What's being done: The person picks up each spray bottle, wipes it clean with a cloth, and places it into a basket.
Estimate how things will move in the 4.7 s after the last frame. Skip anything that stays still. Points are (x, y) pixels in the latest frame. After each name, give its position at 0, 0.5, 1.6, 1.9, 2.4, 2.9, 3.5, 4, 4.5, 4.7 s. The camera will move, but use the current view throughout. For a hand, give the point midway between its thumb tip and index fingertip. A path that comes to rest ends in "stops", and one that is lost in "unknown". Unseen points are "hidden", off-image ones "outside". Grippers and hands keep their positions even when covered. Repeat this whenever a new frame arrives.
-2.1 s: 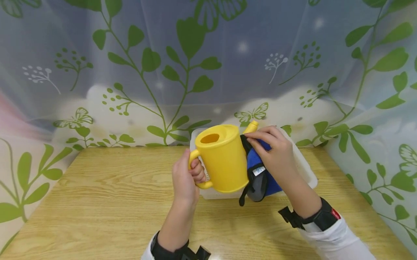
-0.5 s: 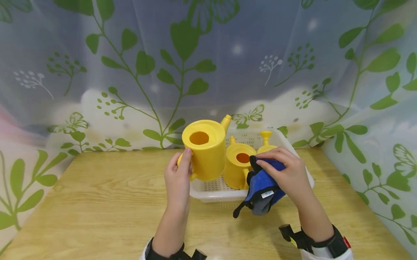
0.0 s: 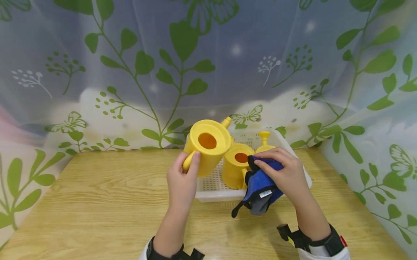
yellow watering can: (207, 148) (207, 149) (208, 155) (208, 155) (210, 156) (203, 158) (206, 165) (207, 161) (215, 161) (215, 161)
blue and gray cloth: (262, 188) (262, 188) (261, 189) (262, 183) (265, 179) (254, 173) (236, 167) (255, 170) (261, 170) (254, 168)
left hand: (198, 157) (212, 167) (216, 176) (218, 177) (224, 178) (227, 179) (232, 184) (229, 183) stops
right hand: (253, 158) (253, 159) (248, 164) (234, 160) (227, 166) (214, 162) (196, 159) (222, 167) (230, 165) (223, 161)

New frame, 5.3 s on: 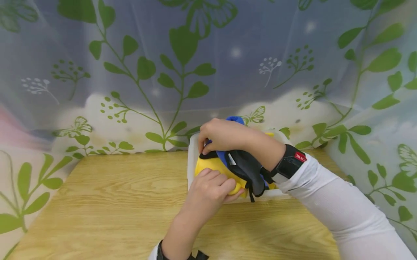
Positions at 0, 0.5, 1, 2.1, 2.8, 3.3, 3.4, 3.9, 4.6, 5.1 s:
yellow watering can: (217, 167) (222, 171) (219, 164) (227, 176) (225, 173) (221, 169) (221, 169) (226, 171) (231, 177) (228, 173)
blue and gray cloth: (242, 163) (247, 165) (261, 169) (257, 164) (257, 164) (267, 169) (269, 169) (262, 165) (258, 158) (265, 163)
left hand: (234, 187) (235, 189) (228, 186) (233, 195) (230, 193) (226, 189) (225, 188) (230, 192) (236, 198) (232, 194)
right hand: (203, 153) (207, 160) (228, 165) (214, 157) (216, 154) (237, 155) (239, 154) (226, 150) (212, 148) (226, 150)

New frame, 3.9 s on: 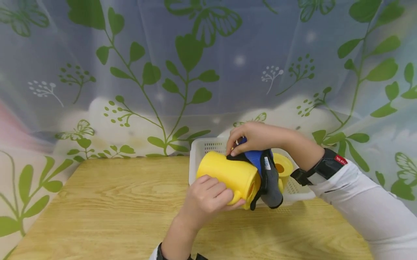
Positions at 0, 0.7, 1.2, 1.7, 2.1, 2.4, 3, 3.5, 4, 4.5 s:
yellow watering can: (229, 176) (235, 181) (232, 177) (229, 174) (229, 174) (228, 173) (232, 177) (229, 175) (221, 171) (225, 173)
blue and gray cloth: (265, 170) (260, 163) (268, 168) (274, 173) (268, 170) (268, 169) (264, 162) (269, 169) (273, 175) (268, 173)
left hand: (233, 196) (239, 203) (236, 198) (230, 198) (231, 197) (231, 197) (236, 201) (230, 197) (220, 196) (229, 197)
right hand: (229, 154) (215, 152) (229, 154) (247, 154) (238, 151) (229, 147) (217, 144) (228, 149) (247, 150) (232, 147)

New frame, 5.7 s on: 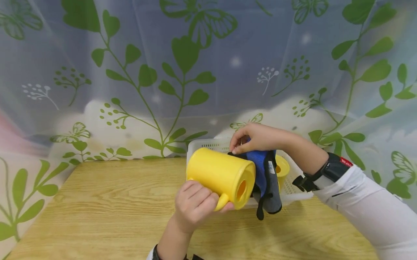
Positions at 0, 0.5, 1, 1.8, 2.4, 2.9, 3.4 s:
yellow watering can: (221, 174) (218, 173) (222, 176) (215, 172) (213, 172) (213, 169) hidden
blue and gray cloth: (266, 175) (269, 180) (264, 173) (264, 177) (264, 179) (280, 173) hidden
left hand: (222, 199) (217, 197) (224, 199) (213, 191) (211, 189) (204, 181) unknown
right hand: (231, 151) (239, 154) (226, 152) unknown

